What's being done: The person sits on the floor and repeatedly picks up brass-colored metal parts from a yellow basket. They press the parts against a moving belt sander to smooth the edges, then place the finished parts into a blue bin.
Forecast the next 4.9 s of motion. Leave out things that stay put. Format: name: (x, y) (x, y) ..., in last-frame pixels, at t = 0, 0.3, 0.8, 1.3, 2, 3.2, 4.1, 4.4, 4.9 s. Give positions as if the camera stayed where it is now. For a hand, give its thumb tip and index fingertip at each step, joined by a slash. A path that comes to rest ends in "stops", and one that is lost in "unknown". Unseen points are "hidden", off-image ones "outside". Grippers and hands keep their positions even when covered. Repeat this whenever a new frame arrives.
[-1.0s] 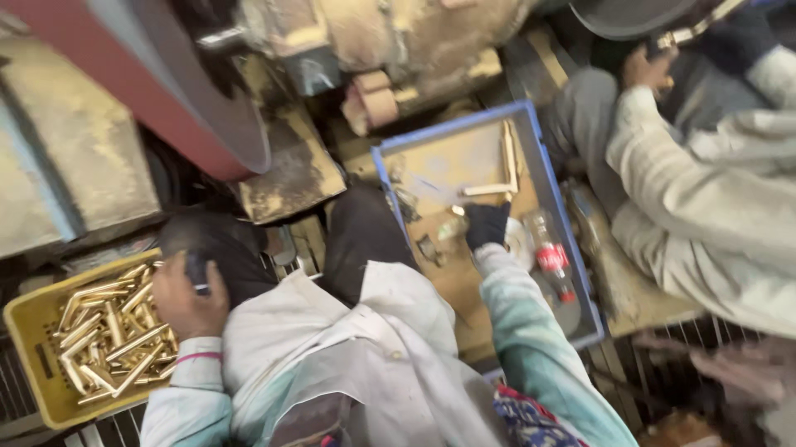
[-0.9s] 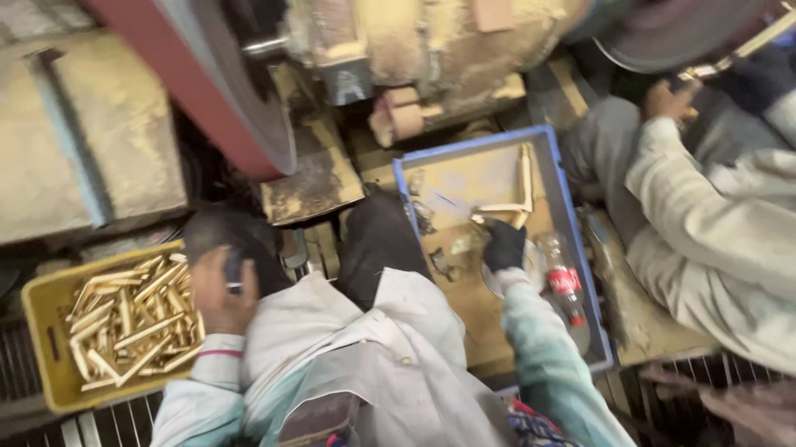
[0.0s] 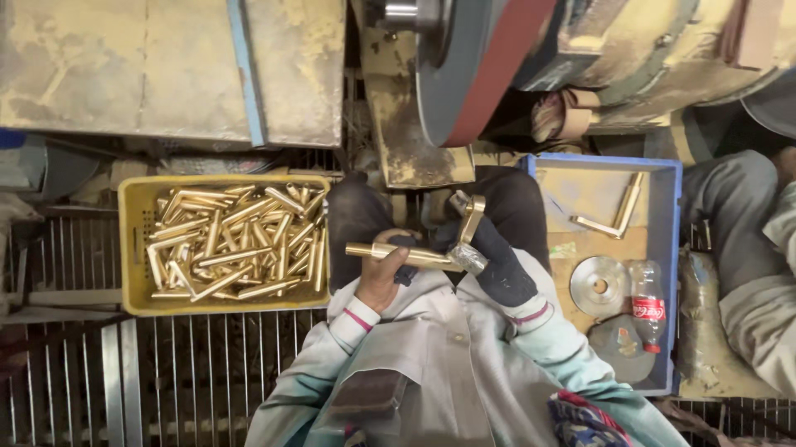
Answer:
L-shaped brass handle: (425, 257) (412, 245) (430, 226) (424, 215) (423, 228) (415, 201) (434, 236) stops
left hand: (403, 252)/(405, 237) (393, 242)/(391, 221) (407, 219)/(406, 209) (405, 208)/(406, 203) (402, 223)/(404, 221) (398, 189)/(404, 191) (414, 235)/(412, 209) (414, 241)/(411, 214) (413, 235)/(413, 218)
right hand: (463, 238)/(450, 217) (446, 235)/(437, 217) (455, 209)/(451, 199) (447, 198)/(447, 185) (441, 205)/(437, 190) (438, 185)/(433, 187) (465, 263)/(466, 228) (468, 274)/(469, 233) (464, 254)/(468, 221)

